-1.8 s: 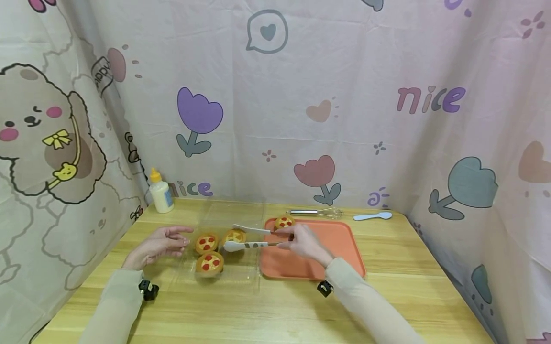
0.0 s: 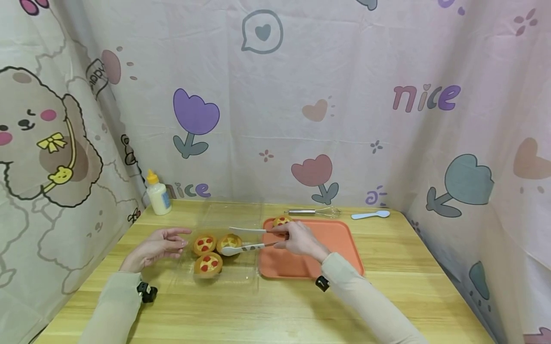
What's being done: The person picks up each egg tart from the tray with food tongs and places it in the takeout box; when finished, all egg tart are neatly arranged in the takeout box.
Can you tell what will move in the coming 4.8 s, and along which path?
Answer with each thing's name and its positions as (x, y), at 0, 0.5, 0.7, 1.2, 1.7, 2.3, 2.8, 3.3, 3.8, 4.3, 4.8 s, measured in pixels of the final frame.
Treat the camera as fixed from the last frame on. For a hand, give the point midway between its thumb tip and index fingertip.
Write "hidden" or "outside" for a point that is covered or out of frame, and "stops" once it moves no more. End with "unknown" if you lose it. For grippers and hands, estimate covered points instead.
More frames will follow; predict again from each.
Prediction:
white-tipped food tongs: (258, 239) (265, 236) (270, 234) (289, 228) (304, 226) (311, 228) (313, 227) (311, 228) (311, 227) (310, 225) (307, 224)
right hand: (264, 242) (272, 239) (278, 238) (294, 233) (309, 232) (315, 234) (318, 232) (315, 233) (314, 232) (313, 230) (311, 230)

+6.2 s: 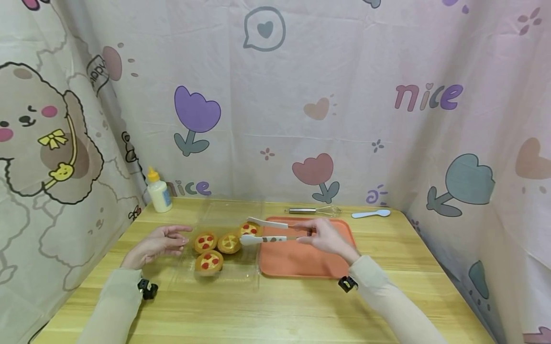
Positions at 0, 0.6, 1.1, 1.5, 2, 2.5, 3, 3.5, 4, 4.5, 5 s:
white-tipped food tongs: (282, 232) (277, 240) (274, 240) (270, 239) (271, 239) (276, 239) (281, 237) (290, 235) (304, 231) (319, 235) (330, 232)
egg tart with red topping: (251, 232) (245, 246) (243, 255) (242, 259) stops
right hand: (288, 235) (283, 241) (280, 238) (275, 238) (277, 238) (281, 238) (286, 236) (296, 236) (310, 237) (325, 242) (337, 241)

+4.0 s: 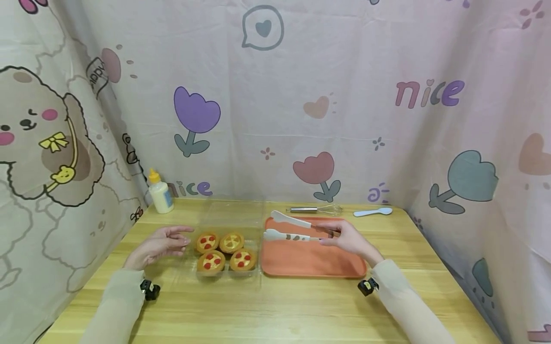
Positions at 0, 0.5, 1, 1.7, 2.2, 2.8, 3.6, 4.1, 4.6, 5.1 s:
white-tipped food tongs: (306, 230) (320, 234) (331, 230) (352, 227) (367, 230) (376, 237) (378, 244) stops
right hand: (311, 236) (326, 241) (338, 240) (359, 239) (373, 243) (381, 248) (383, 257) (382, 259) (383, 255) (349, 247)

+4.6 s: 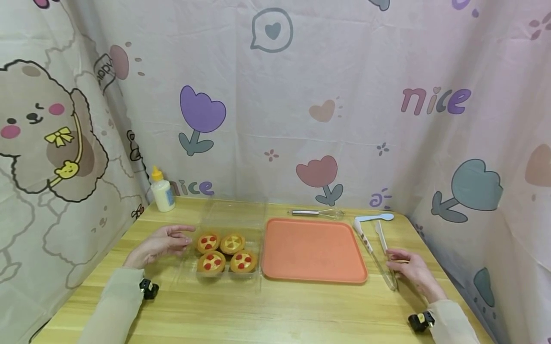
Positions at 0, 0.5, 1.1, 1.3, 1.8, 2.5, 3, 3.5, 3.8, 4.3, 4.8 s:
clear plastic takeout box: (225, 249) (225, 249) (225, 249) (225, 249) (225, 249) (225, 249) (224, 246) (225, 239) stops
left hand: (183, 238) (185, 231) (188, 220) (191, 219) (196, 217) (194, 214) (192, 212) (191, 207) (192, 210) (189, 211) (183, 216)
right hand: (384, 261) (351, 252) (303, 243) (296, 241) (279, 237) (261, 220) (260, 217) (259, 210) (259, 209) (259, 211) (259, 215)

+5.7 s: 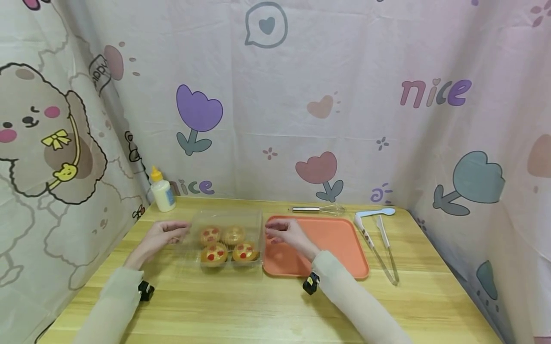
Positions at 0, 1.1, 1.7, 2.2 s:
left hand: (179, 229) (175, 250) stops
right hand: (259, 230) (255, 252) stops

